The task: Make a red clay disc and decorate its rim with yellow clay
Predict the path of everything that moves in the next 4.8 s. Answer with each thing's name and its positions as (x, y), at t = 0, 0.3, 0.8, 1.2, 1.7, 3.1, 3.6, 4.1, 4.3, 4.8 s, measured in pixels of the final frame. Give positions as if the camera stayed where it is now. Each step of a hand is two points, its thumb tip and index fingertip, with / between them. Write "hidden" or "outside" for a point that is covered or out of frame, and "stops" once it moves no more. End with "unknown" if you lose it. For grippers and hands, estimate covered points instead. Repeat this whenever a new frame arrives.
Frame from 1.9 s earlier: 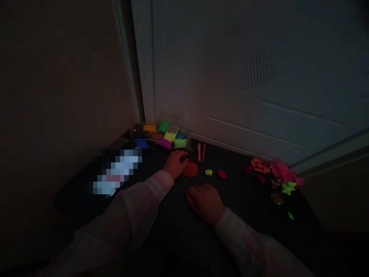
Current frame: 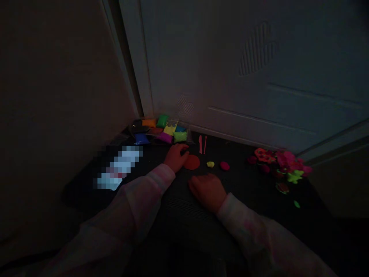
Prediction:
left hand: (188, 153)/(189, 147) (188, 152)/(189, 147) (188, 153)/(189, 148) (188, 152)/(189, 148) (188, 153)/(189, 148) (210, 175)/(215, 170) (208, 168)/(212, 164) (213, 168)/(216, 163) (223, 176)/(224, 172) (224, 175)/(224, 172)
right hand: (192, 182)/(195, 186) (192, 181)/(195, 185) (190, 186)/(192, 188) (192, 181)/(195, 183) (187, 190)/(191, 193) (221, 182)/(219, 183) (225, 180)/(221, 181) (228, 178)/(224, 179) (234, 176)/(229, 177) (239, 174)/(235, 176)

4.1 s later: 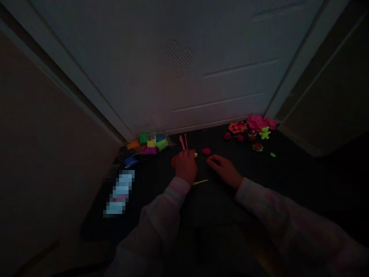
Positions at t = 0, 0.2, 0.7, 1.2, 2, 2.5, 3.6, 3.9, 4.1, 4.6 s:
left hand: (196, 160)/(198, 155) (205, 163)/(207, 160) (206, 162)/(207, 159) (186, 160)/(188, 159) (178, 162)/(181, 158) (174, 160)/(178, 155) (170, 159)/(173, 154) stops
right hand: (208, 163)/(207, 165) (211, 160)/(210, 162) (215, 156)/(214, 159) (208, 163)/(207, 165) (190, 167)/(195, 168) (195, 159)/(199, 163) (178, 172)/(183, 172) (183, 161)/(186, 165) (180, 165)/(185, 167) (183, 163)/(187, 166)

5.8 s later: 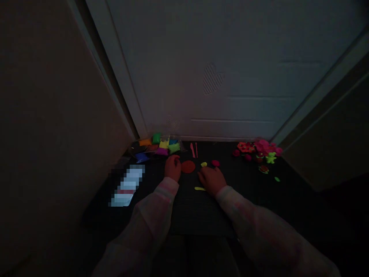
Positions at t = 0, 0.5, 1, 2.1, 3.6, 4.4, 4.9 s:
red clay disc: (188, 166) (188, 166) (188, 167) (196, 182) stops
thin yellow clay strip: (201, 189) (201, 189) (202, 190) (197, 170) stops
left hand: (177, 161)/(180, 158) (179, 162)/(181, 158) (186, 167)/(184, 163) (190, 173)/(191, 172) (192, 175)/(192, 174) stops
right hand: (200, 172)/(202, 175) (206, 170)/(208, 174) (208, 192)/(204, 189) (199, 172)/(197, 170) (202, 176)/(201, 178) stops

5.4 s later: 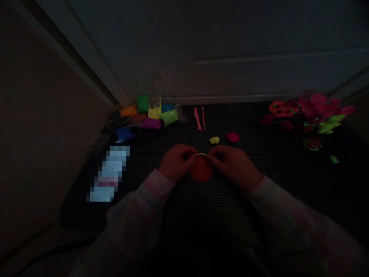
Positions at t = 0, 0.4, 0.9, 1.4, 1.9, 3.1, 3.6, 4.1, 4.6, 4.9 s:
left hand: (196, 157)/(198, 155) (196, 156)/(200, 153) (197, 156)/(201, 155) (200, 158)/(200, 154) (198, 156)/(200, 155) (198, 157)/(199, 157) (198, 159)/(199, 156) (200, 164)/(204, 153) (201, 165)/(207, 161) (201, 164)/(205, 159)

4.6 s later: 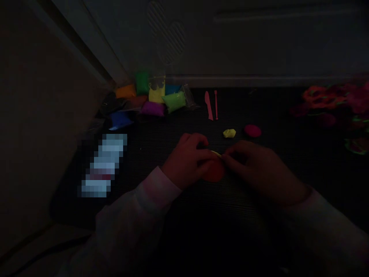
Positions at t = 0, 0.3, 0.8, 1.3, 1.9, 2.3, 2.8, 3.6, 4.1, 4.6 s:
red clay disc: (213, 168) (213, 168) (213, 168) (213, 168) (213, 168) (210, 166) (211, 167) (211, 168) (212, 170) (219, 150)
thin yellow clay strip: (215, 152) (217, 154) (216, 153) (212, 152) (214, 153) (212, 153) (213, 153) (207, 153) (213, 152) (230, 144)
left hand: (211, 163)/(218, 158) (211, 162)/(216, 156) (213, 163)/(218, 157) (212, 167)/(215, 145) (213, 167)/(220, 139) (203, 163)/(200, 151) (208, 168)/(207, 143) (212, 177)/(198, 143) (209, 176)/(195, 137) (216, 157)/(217, 143)
right hand: (226, 157)/(224, 159) (225, 157)/(224, 160) (225, 157)/(224, 160) (225, 157)/(224, 159) (223, 160)/(220, 145) (216, 165)/(216, 141) (212, 168)/(211, 143) (220, 157)/(218, 137) (224, 154)/(222, 133) (240, 157)/(235, 139)

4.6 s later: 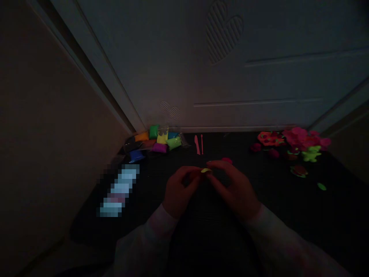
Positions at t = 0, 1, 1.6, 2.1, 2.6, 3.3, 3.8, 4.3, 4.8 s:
red clay disc: (199, 174) (201, 177) (201, 178) (202, 178) (201, 178) (199, 178) (200, 182) stops
thin yellow clay strip: (205, 170) (206, 175) (205, 175) (205, 175) (204, 175) (205, 175) (203, 179) stops
left hand: (199, 179)/(200, 170) (202, 183)/(204, 177) stops
right hand: (210, 178)/(206, 167) (209, 179)/(206, 177) (208, 179)/(204, 177) (208, 181)/(203, 178) (208, 180)/(204, 177) (209, 181)/(206, 172) (211, 183)/(206, 177) stops

